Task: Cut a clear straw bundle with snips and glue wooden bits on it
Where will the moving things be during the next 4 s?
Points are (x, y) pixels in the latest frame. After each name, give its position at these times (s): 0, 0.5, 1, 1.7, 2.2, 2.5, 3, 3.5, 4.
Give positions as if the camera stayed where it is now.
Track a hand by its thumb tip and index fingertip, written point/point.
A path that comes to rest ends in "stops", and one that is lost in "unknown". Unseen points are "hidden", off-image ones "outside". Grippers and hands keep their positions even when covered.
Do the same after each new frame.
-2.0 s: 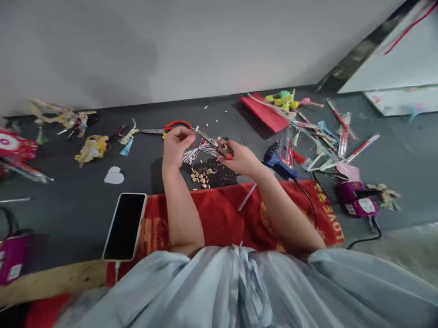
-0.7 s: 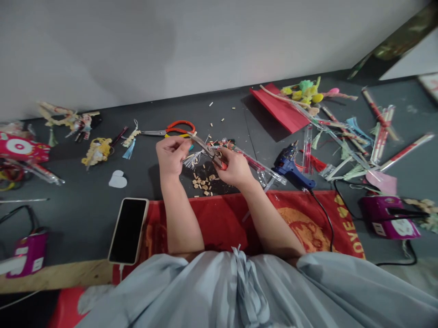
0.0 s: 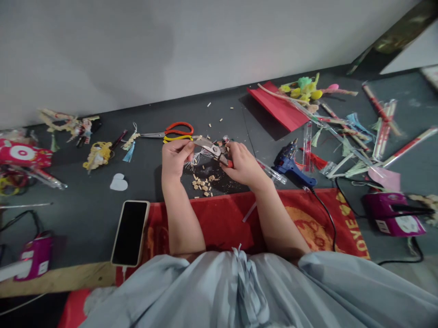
left hand: (195, 142)/(194, 154) (198, 142)/(197, 155) (199, 140)/(201, 150) (199, 147)/(201, 155) (200, 145)/(203, 154) (202, 143)/(203, 151) (201, 141)/(204, 151) (198, 136)/(197, 148) (198, 144)/(195, 153)
right hand: (223, 165)/(222, 151) (225, 163)/(224, 152) (226, 164)/(225, 158) (227, 164)/(227, 152) (228, 165)/(227, 155) (231, 164)/(228, 157) (232, 164)/(230, 158) (223, 163)/(224, 155) (221, 165)/(222, 153)

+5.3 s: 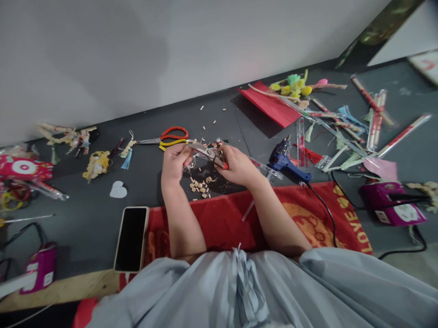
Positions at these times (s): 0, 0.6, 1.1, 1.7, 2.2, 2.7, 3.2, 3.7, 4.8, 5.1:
right hand: (218, 166)/(217, 156) (221, 167)/(219, 157) (223, 166)/(223, 163) (223, 165)/(222, 158) stops

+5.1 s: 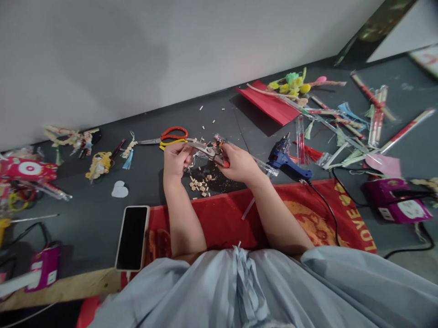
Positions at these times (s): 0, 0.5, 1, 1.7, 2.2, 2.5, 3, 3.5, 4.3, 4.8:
red-handled metal snips: (211, 154) (211, 153) (212, 153) (212, 153) (212, 154) (212, 154) (213, 154) (213, 154) (215, 148) (225, 148)
left hand: (193, 145)/(192, 154) (194, 145)/(196, 152) (192, 144)/(193, 152) (192, 144)/(193, 152) (192, 145)/(194, 150) (192, 146)/(194, 151) (194, 145)/(197, 150) (194, 145)/(198, 153) (203, 145)/(203, 153) (203, 149)/(203, 154)
right hand: (221, 165)/(220, 158) (222, 165)/(220, 159) (223, 167)/(217, 151) (223, 169)/(218, 154) (222, 169)/(217, 158) (223, 170)/(217, 158) (220, 166)/(220, 159) (224, 166)/(221, 160) (220, 160)/(222, 156) (228, 160)/(232, 159)

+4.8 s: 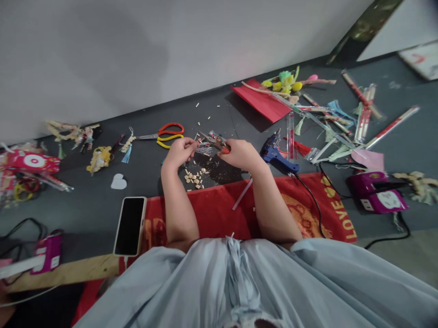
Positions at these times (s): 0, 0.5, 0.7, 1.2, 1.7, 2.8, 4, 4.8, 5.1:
red-handled metal snips: (218, 143) (228, 145) (232, 147) (253, 155) (260, 165) (228, 151) (205, 140) (198, 145) (197, 145)
left hand: (197, 144)/(198, 148) (190, 146)/(192, 142) (186, 148)/(191, 149) (236, 187)/(237, 186) (255, 210)/(254, 207) unknown
right hand: (221, 154)/(225, 154) (235, 156)/(238, 154) (239, 157)/(243, 156) (256, 166)/(263, 165) (265, 178)/(269, 176) (234, 163)/(237, 163) (209, 158)/(211, 146) (201, 163)/(208, 155) (200, 162)/(210, 161)

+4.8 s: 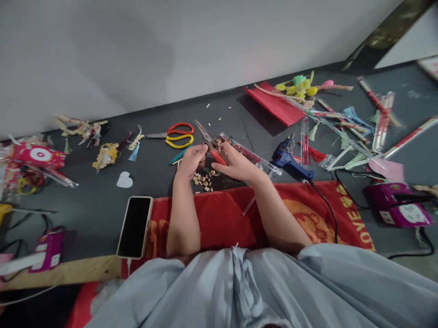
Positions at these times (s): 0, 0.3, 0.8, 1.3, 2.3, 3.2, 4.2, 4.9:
red-handled metal snips: (210, 146) (210, 145) (211, 147) (212, 146) (209, 155) (211, 154) stops
left hand: (209, 145)/(200, 157) (209, 144)/(200, 156) (189, 143)/(196, 140) (187, 138)/(187, 129) (190, 138)/(187, 139) (194, 140)/(190, 140) (194, 139)/(193, 139) (194, 138)/(194, 140)
right hand: (213, 165)/(220, 157) (212, 163)/(222, 163) (216, 168)/(223, 164) (217, 167)/(226, 164) (218, 177)/(227, 170) (220, 174)/(232, 169) stops

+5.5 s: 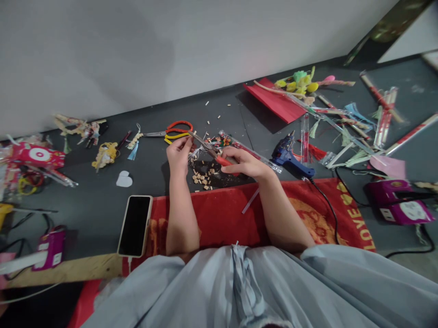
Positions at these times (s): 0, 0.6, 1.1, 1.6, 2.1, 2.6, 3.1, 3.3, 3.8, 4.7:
red-handled metal snips: (212, 151) (214, 138) (207, 138) (213, 141) (213, 143) (216, 141) (215, 144) (214, 145) stops
short wooden stick: (192, 135) (195, 116) (190, 118) (194, 122) (194, 126) (196, 124) (195, 131) (193, 134) (195, 139) (195, 139)
left hand: (193, 137)/(193, 138) (205, 144)/(207, 139) (215, 156)/(211, 145) (224, 157)/(215, 145) (224, 160)/(215, 147) (219, 155)/(211, 139) (194, 138)/(191, 135) (193, 138)/(192, 138) (196, 143)/(196, 147) (197, 141)/(197, 144)
right hand: (220, 171)/(231, 167) (218, 162)/(223, 159) (211, 163)/(216, 157) (216, 159)/(216, 155) (218, 159)/(217, 159) (222, 158)/(222, 152) (227, 157)/(226, 149) (226, 157)/(225, 149) (231, 160)/(229, 153) (229, 159)/(230, 155)

